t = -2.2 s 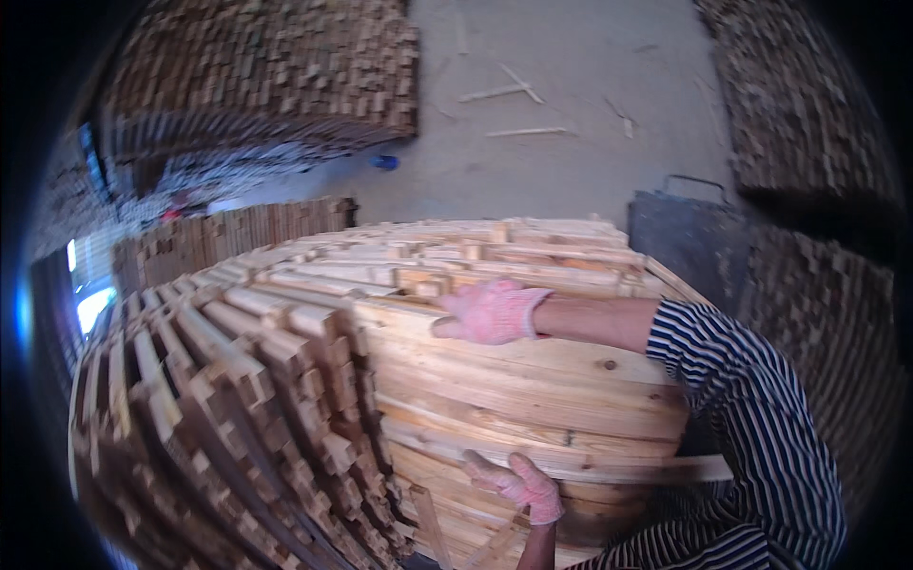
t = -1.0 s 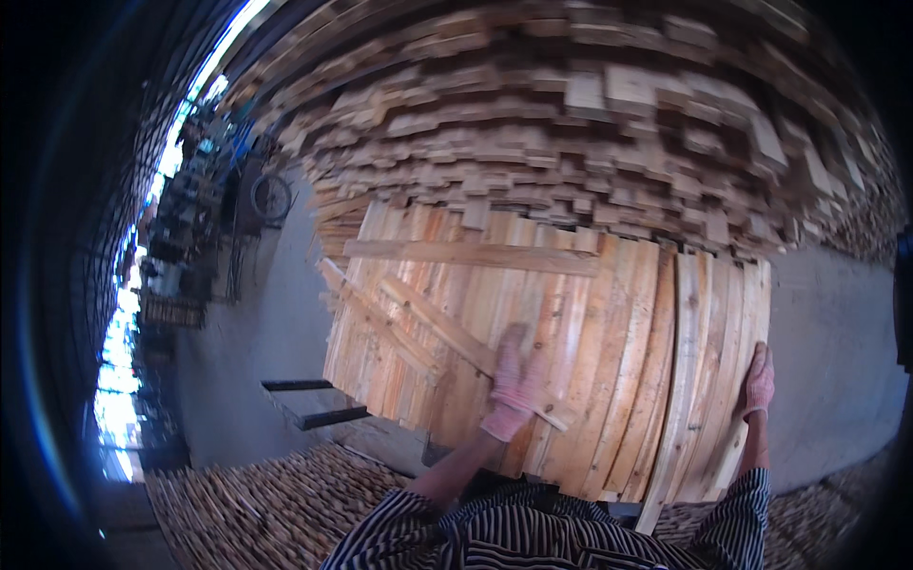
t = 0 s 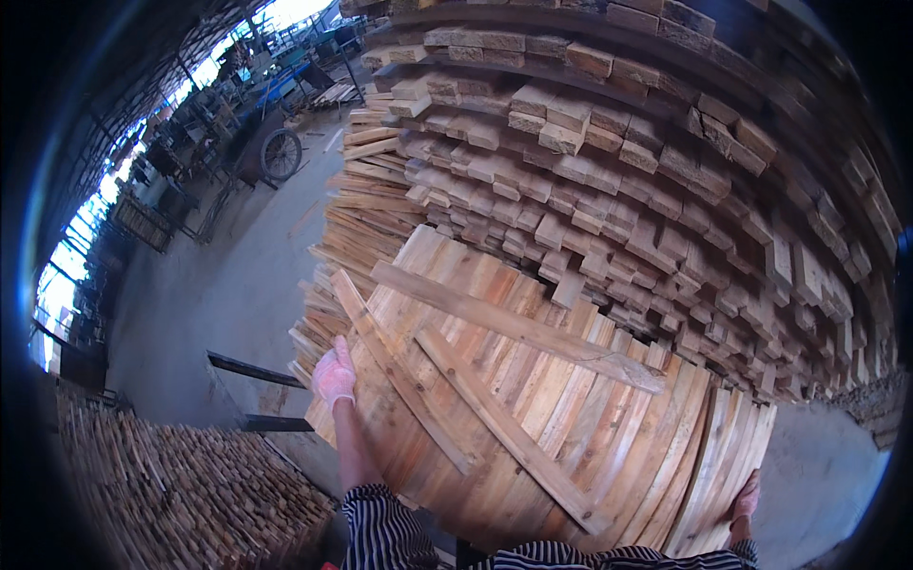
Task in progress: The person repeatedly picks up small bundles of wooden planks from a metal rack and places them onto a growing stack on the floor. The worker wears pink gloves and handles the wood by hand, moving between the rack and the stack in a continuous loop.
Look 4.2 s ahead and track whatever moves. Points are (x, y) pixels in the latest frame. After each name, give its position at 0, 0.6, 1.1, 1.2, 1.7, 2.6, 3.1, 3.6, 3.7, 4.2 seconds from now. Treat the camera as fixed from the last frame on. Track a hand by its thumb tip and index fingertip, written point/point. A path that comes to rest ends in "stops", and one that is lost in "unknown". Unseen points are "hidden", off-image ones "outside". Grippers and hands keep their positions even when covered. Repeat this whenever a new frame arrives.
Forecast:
flat brown wooden slat: (521, 326) (521, 326) (530, 330) (543, 357) (555, 439) (416, 563) (428, 542) (474, 557) (474, 569) outside
pale knotted wooden slat: (502, 427) (502, 427) (502, 427) (502, 427) (528, 443) (375, 546) (382, 519) (423, 539) (425, 547) (451, 535)
left hand: (338, 340)/(339, 361) (341, 334)/(340, 354) (367, 335)/(367, 344) (366, 333)/(363, 336) (424, 322)/(389, 290) (382, 337)/(396, 340) (401, 338)/(410, 343) (356, 286)/(376, 273) (369, 290)/(398, 294) (394, 396)/(427, 370)
right hand: (756, 470)/(753, 469) (651, 421)/(672, 395) (530, 349)/(542, 328) (534, 376)/(550, 358) (530, 466)/(558, 448) (401, 566)/(407, 553) (421, 539)/(421, 526) (469, 560)/(474, 547) (474, 567)/(477, 553) (488, 557)/(484, 549)

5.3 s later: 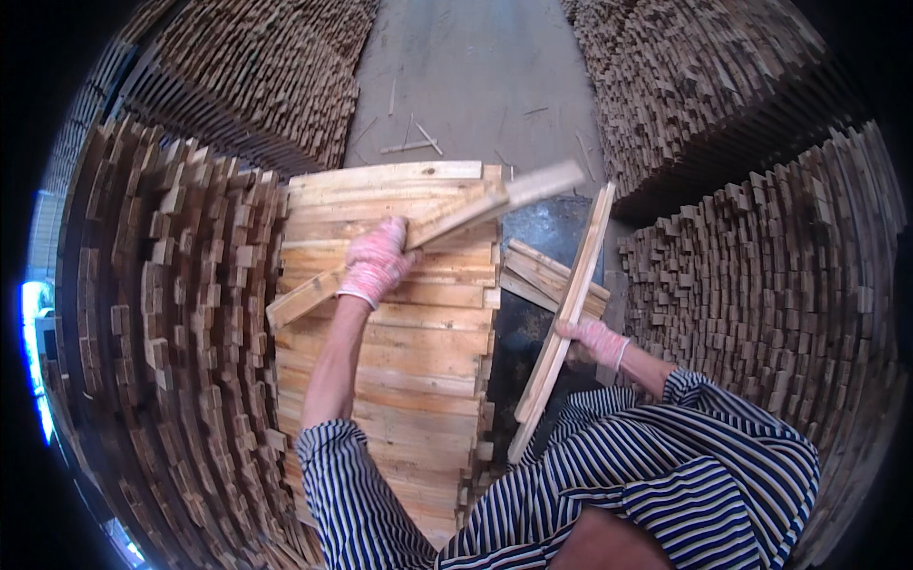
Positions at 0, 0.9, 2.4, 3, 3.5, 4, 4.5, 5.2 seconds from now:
flat brown wooden slat: (573, 306) (398, 327) (398, 340) (348, 329) (351, 350) (339, 364) (310, 330) (298, 320)
pale knotted wooden slat: (551, 363) (408, 320) (404, 338) (355, 330) (359, 349) (346, 365) (315, 332) (303, 321)
tan wooden slat: (385, 252) (318, 444) (352, 419) (297, 429) (311, 429) (299, 436) (299, 443) (293, 454)
pale narrow wooden slat: (449, 225) (332, 420) (361, 412) (306, 428) (318, 429) (307, 435) (306, 443) (301, 454)
left hand: (419, 256)/(399, 234) (332, 413)/(314, 413) (360, 379)/(355, 375) (317, 445)/(301, 435) (329, 456)/(305, 444) (318, 458)/(299, 449) (321, 464)/(300, 453) (315, 468)/(299, 458)
right hand: (557, 330)/(552, 330) (466, 273)/(420, 253) (426, 300)/(393, 304) (371, 305)/(350, 310) (370, 350)/(347, 357) (353, 338)/(340, 344) (323, 288)/(309, 297) (311, 284)/(299, 289)

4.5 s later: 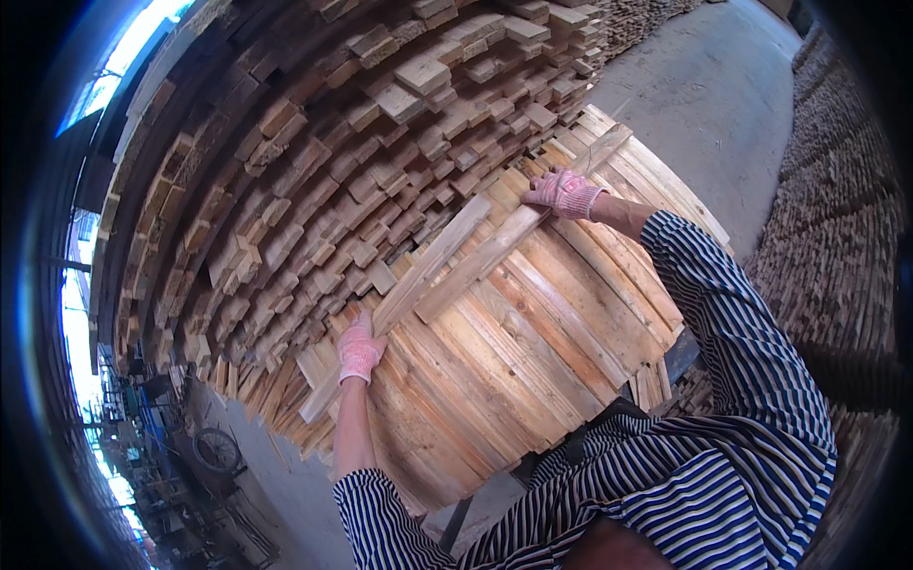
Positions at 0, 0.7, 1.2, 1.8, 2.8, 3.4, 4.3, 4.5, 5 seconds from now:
flat brown wooden slat: (521, 224) (522, 206) (519, 201) (535, 193) stops
pale knotted wooden slat: (524, 229) (525, 211) (523, 206) (537, 198) stops
pair of wooden spacer slats: hidden hidden hidden outside (259, 18) (372, 256) (480, 410) (487, 427) (486, 427)
left hand: (384, 339)/(369, 312) (376, 337)/(366, 316) (379, 337)/(365, 309) (385, 317)/(375, 300) (469, 434)/(437, 425) (455, 435)/(411, 389) (447, 461)/(441, 445) (454, 466)/(445, 451) (453, 461)/(450, 446)
right hand: (550, 204)/(529, 198) (544, 191)/(528, 184) (536, 191)/(526, 188) (549, 181)/(541, 179) outside (639, 318)/(605, 245) (594, 358)/(565, 338) (594, 373)/(559, 348) (526, 469)/(490, 455)

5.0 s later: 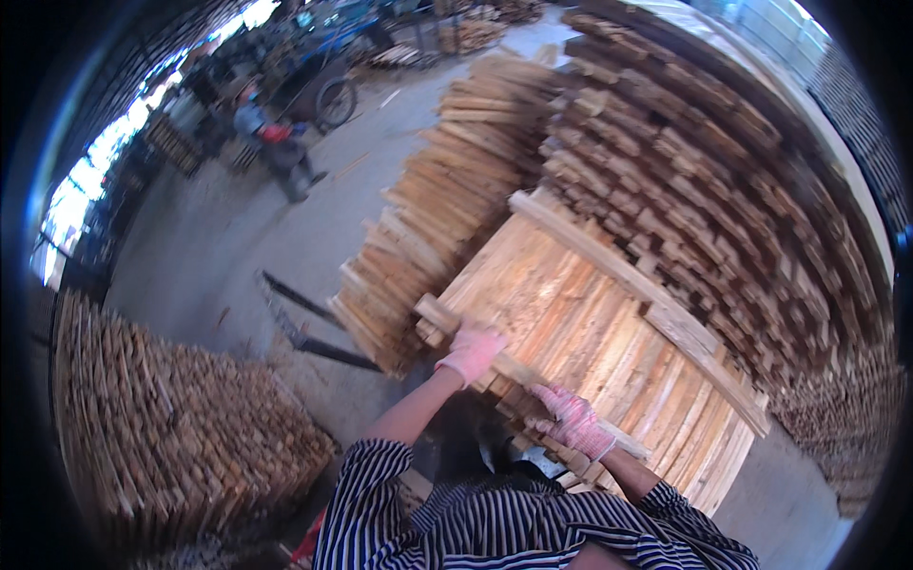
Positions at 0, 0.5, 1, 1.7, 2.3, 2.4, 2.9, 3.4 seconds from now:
pair of wooden spacer slats: (525, 378) (493, 354) (493, 354) hidden hidden hidden hidden hidden
small bundle of wooden planks: hidden hidden (389, 292) (389, 292) (390, 287) (385, 290) (380, 296) (369, 292)
left hand: (483, 354)/(497, 347) (419, 362)/(399, 325) (301, 336)/(277, 344) stops
right hand: (527, 425)/(528, 389) (498, 319)/(514, 293) (413, 275)/(446, 253) (414, 327)/(423, 304) (408, 319)/(420, 306) (406, 321)/(416, 307) (401, 327)/(409, 315) (379, 323)/(392, 323)

